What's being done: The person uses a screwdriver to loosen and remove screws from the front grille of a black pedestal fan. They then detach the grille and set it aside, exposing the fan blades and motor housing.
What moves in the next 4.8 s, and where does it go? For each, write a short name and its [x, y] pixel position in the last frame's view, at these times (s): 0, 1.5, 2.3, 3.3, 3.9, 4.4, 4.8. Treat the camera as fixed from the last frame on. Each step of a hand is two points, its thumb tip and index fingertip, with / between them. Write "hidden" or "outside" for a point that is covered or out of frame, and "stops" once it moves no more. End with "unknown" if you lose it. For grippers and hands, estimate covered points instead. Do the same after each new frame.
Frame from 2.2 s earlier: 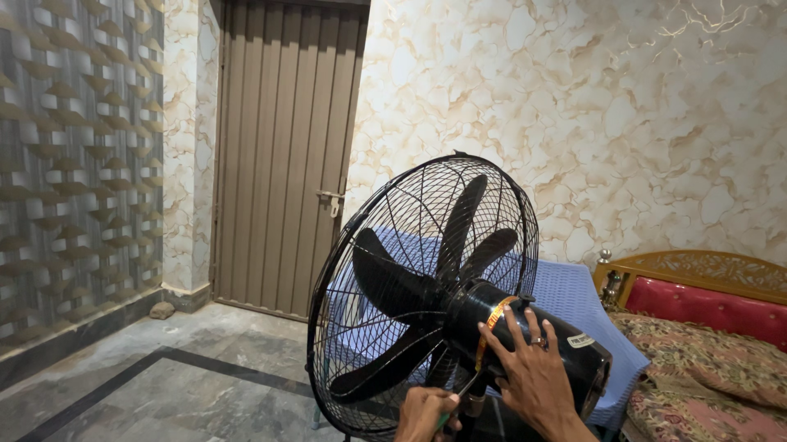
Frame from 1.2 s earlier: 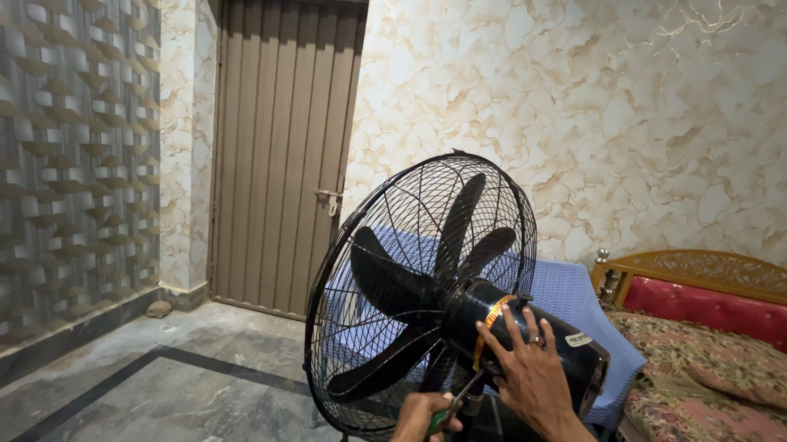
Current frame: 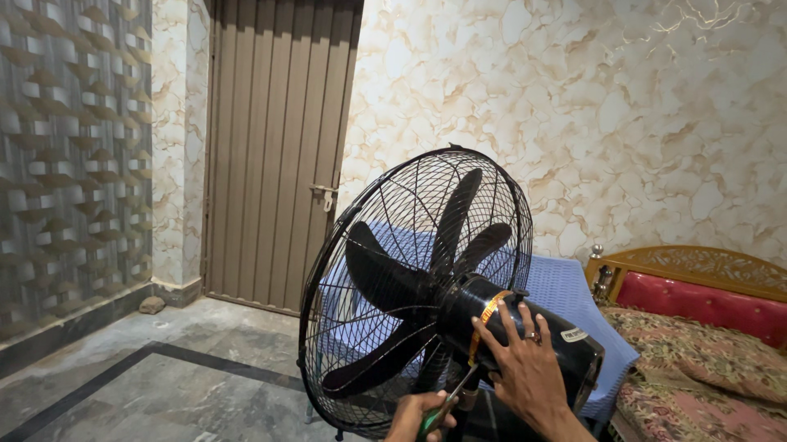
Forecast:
left hand: [440, 393]/[450, 405] [446, 399]/[457, 412] [450, 403]/[455, 414] [452, 407]/[459, 423] [459, 414]/[452, 411] [445, 411]/[439, 412] [443, 413]/[440, 414]
right hand: [493, 378]/[470, 312] [491, 377]/[470, 313] [493, 380]/[470, 314] [490, 381]/[471, 316] [490, 384]/[471, 314] [471, 372]/[476, 308] [480, 370]/[478, 307]

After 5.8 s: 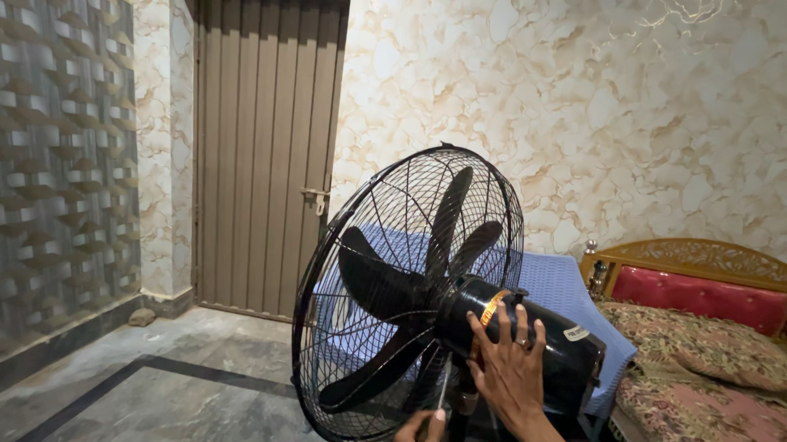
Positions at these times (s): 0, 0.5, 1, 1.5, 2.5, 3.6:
green-handled screwdriver: [440, 405] [442, 407] [445, 408] [446, 413] [450, 355] [446, 359]
left hand: [440, 410]/[437, 411] [444, 410]/[440, 412] [446, 401]/[443, 399] [447, 407]/[445, 401] [471, 358]/[453, 361] [474, 375]/[451, 361]
right hand: [469, 366]/[469, 309] [472, 366]/[468, 309] [475, 382]/[468, 314] [473, 368]/[471, 310] [497, 316]/[532, 267] [476, 360]/[493, 277]

